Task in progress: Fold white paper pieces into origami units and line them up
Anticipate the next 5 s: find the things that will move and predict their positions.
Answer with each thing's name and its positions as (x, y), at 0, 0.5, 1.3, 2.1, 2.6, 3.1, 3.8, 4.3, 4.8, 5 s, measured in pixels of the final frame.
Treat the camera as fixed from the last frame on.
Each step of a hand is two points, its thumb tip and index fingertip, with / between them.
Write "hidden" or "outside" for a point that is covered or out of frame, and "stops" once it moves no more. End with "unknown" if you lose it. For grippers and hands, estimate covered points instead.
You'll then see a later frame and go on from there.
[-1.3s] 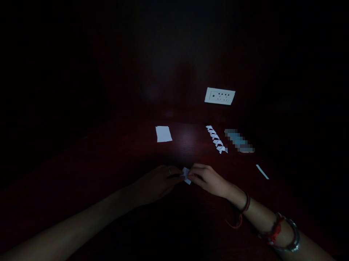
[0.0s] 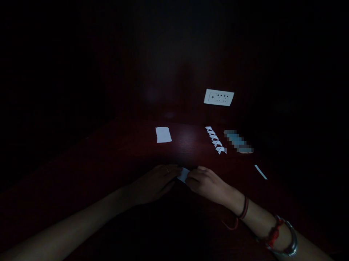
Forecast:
folded white origami paper: (183, 175) (183, 177) (183, 184) stops
left hand: (173, 183)/(185, 173) (178, 175)/(182, 168) (176, 187)/(188, 183) (171, 191)/(188, 186) (171, 192)/(189, 185) (170, 192)/(189, 185) (169, 191)/(189, 185) (171, 189)/(189, 185) stops
right hand: (189, 183)/(190, 187) (192, 171)/(191, 176) (191, 180)/(191, 178) (192, 185)/(188, 187) (193, 187)/(189, 189) (192, 187)/(188, 189) (196, 187)/(189, 189) (199, 189)/(199, 194) (195, 183)/(188, 180) (193, 181)/(188, 184)

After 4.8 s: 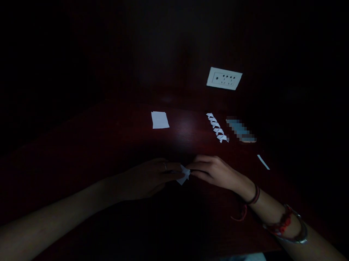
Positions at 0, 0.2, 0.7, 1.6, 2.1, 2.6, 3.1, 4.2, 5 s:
left hand: (166, 181)/(187, 177) (167, 181)/(188, 178) (166, 180)/(188, 178) (166, 178)/(188, 177) (170, 179)/(189, 175) (166, 172)/(180, 165) (169, 177)/(180, 169) (168, 176)/(181, 172) (163, 182)/(185, 176)
right hand: (195, 174)/(186, 170) (192, 171)/(186, 174) (190, 166)/(188, 169) (196, 171)/(187, 174) (196, 170)/(191, 173) (203, 163)/(190, 160) (199, 170)/(187, 166) (192, 177)/(185, 171) (189, 178)/(183, 174)

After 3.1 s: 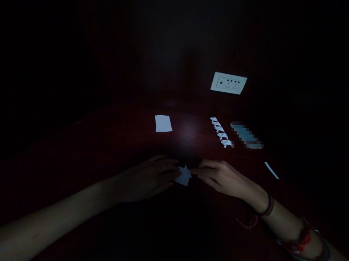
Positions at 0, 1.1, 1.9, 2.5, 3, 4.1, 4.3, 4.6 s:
left hand: (171, 183)/(183, 176) (171, 182)/(184, 179) (165, 188)/(188, 183) (169, 189)/(188, 183) (168, 188)/(189, 184) (170, 183)/(189, 180) stops
right hand: (203, 177)/(190, 172) (196, 185)/(188, 178) (192, 186)/(186, 181) (190, 179)/(188, 180) (190, 181)/(187, 181) (190, 183)/(192, 191) stops

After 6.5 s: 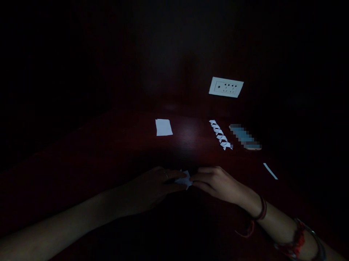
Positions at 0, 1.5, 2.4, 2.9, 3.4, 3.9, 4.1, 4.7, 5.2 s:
folded white origami paper: (185, 180) (184, 178) (184, 178) (185, 178) (183, 175) (179, 176) (180, 175) (170, 177) (189, 168)
left hand: (167, 189)/(188, 188) (169, 191)/(189, 189) (170, 190)/(189, 188) (173, 190)/(188, 188) (166, 174)/(181, 175) (175, 184)/(182, 173) (177, 180)/(183, 172) (171, 165)/(179, 158) (176, 183)/(187, 176)
right hand: (196, 184)/(190, 184) (194, 177)/(193, 180) (197, 180)/(190, 182) (201, 180)/(194, 184) (200, 183)/(189, 176) (196, 187)/(187, 174) (192, 189)/(186, 177) (180, 178)/(180, 167) (197, 171)/(191, 168)

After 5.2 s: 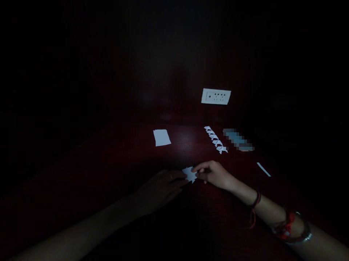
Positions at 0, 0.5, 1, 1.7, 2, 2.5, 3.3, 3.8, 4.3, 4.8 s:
right hand: (198, 176)/(192, 173) (199, 180)/(192, 180) (198, 181)/(194, 184) (196, 179)/(193, 181) (195, 177)/(191, 176) (197, 184)/(194, 185) (199, 183)/(196, 186) (198, 183)/(198, 185) (198, 180)/(194, 183) (199, 180)/(196, 182)

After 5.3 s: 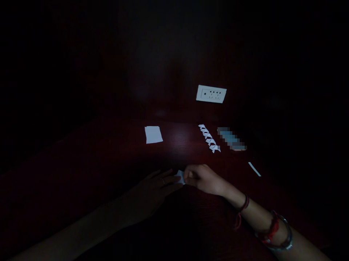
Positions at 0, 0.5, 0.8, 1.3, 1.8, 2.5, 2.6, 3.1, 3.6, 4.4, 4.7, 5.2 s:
right hand: (188, 181)/(186, 181) (193, 182)/(183, 185) (196, 187)/(188, 189) (196, 185)/(187, 185) (198, 181)/(189, 179) (187, 184)/(186, 185) (186, 183)/(185, 184) (185, 180)/(183, 183) (190, 186)/(183, 187) (196, 192)/(187, 194) (197, 179)/(189, 181) (184, 179)/(179, 172)

